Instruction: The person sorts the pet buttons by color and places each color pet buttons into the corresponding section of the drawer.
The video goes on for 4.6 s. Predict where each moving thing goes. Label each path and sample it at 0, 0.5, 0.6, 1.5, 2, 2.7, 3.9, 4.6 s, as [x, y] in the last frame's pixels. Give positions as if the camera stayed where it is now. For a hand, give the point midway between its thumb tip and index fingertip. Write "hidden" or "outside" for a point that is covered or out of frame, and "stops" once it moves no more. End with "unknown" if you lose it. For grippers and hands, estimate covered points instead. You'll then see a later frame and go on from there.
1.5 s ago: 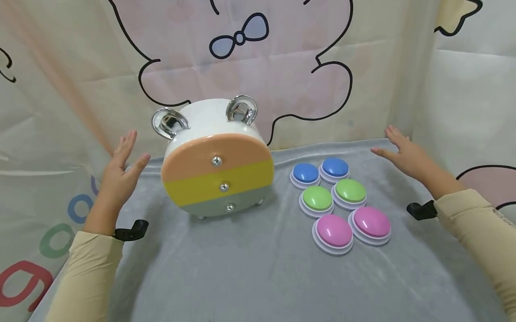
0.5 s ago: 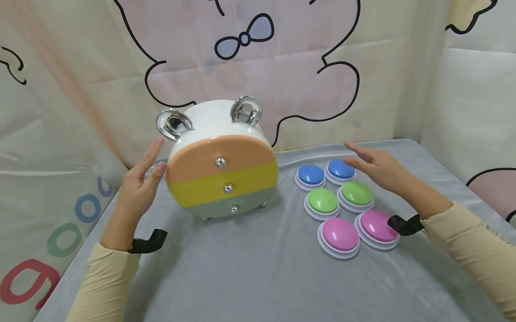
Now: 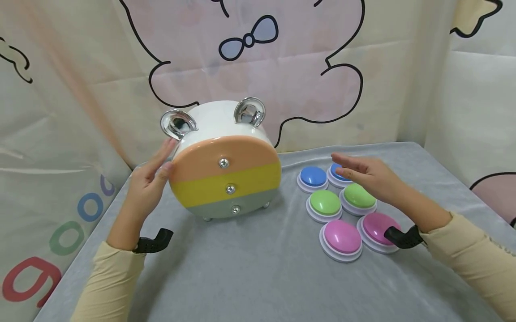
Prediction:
right hand: [339, 164] [322, 173] [318, 175] [274, 182] [245, 178] [228, 168] [224, 164] [224, 177]

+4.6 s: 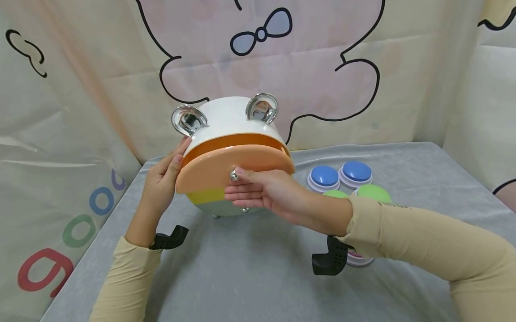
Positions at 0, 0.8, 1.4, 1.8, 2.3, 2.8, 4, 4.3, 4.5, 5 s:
orange drawer with silver knob: [235, 164] [237, 168] [237, 170] [238, 173] [239, 178] stops
right hand: [235, 176] [238, 185] [240, 190] [241, 196] [241, 208] [242, 212] unknown

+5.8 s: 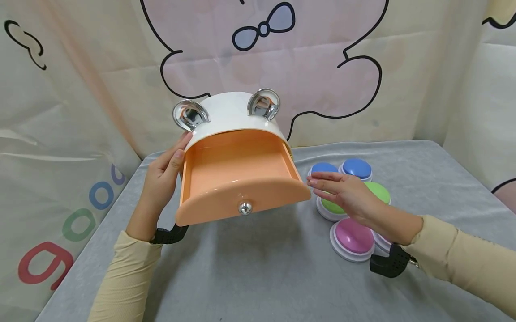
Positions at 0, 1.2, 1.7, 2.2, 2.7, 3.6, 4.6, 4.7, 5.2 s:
blue pet button: [323, 174] [323, 174] [323, 174] [323, 174] [323, 174] [322, 175] [320, 151] [319, 149] [312, 143]
right hand: [315, 178] [334, 153] [328, 157] [328, 162] [328, 167] [327, 173] [327, 146] [326, 144] [319, 136]

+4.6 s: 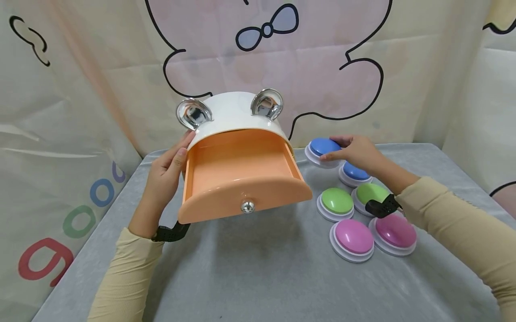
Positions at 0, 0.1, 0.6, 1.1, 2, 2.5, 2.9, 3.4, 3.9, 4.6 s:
blue pet button: [323, 151] [322, 149] [317, 144] [318, 138] [290, 134] [266, 139] [247, 148] [227, 159] [219, 170] [215, 178]
right hand: [328, 147] [327, 145] [321, 137] [324, 131] [295, 125] [271, 130] [252, 139] [230, 152] [222, 163] [217, 172]

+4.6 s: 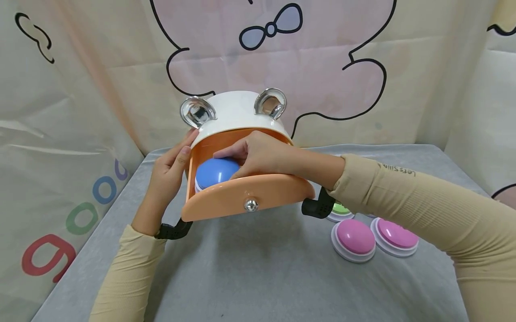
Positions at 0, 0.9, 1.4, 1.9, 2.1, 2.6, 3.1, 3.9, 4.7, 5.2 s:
blue pet button: [359, 173] [359, 173] [359, 173] [359, 173] [359, 173] [359, 173] [359, 173] [359, 173] [357, 171] [364, 159]
right hand: [220, 170] [238, 157] [293, 138] [336, 135] [349, 136] [370, 140] [370, 152] [369, 168] [363, 170] [372, 155]

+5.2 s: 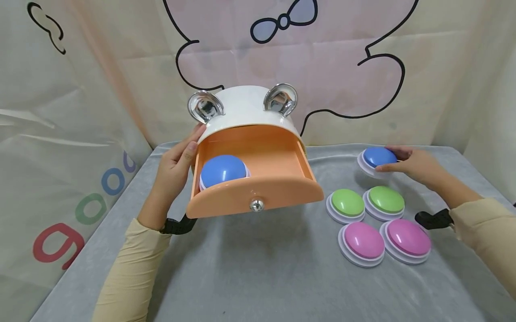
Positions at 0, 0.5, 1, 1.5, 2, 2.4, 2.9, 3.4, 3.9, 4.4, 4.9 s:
blue pet button: [378, 161] [379, 149] [362, 149] [352, 149] [344, 147] [332, 144] [317, 145] [304, 145] [293, 150] [280, 156] [276, 159]
right hand: [386, 157] [388, 144] [373, 143] [362, 143] [355, 140] [342, 135] [326, 137] [311, 138] [300, 144] [289, 148] [284, 152]

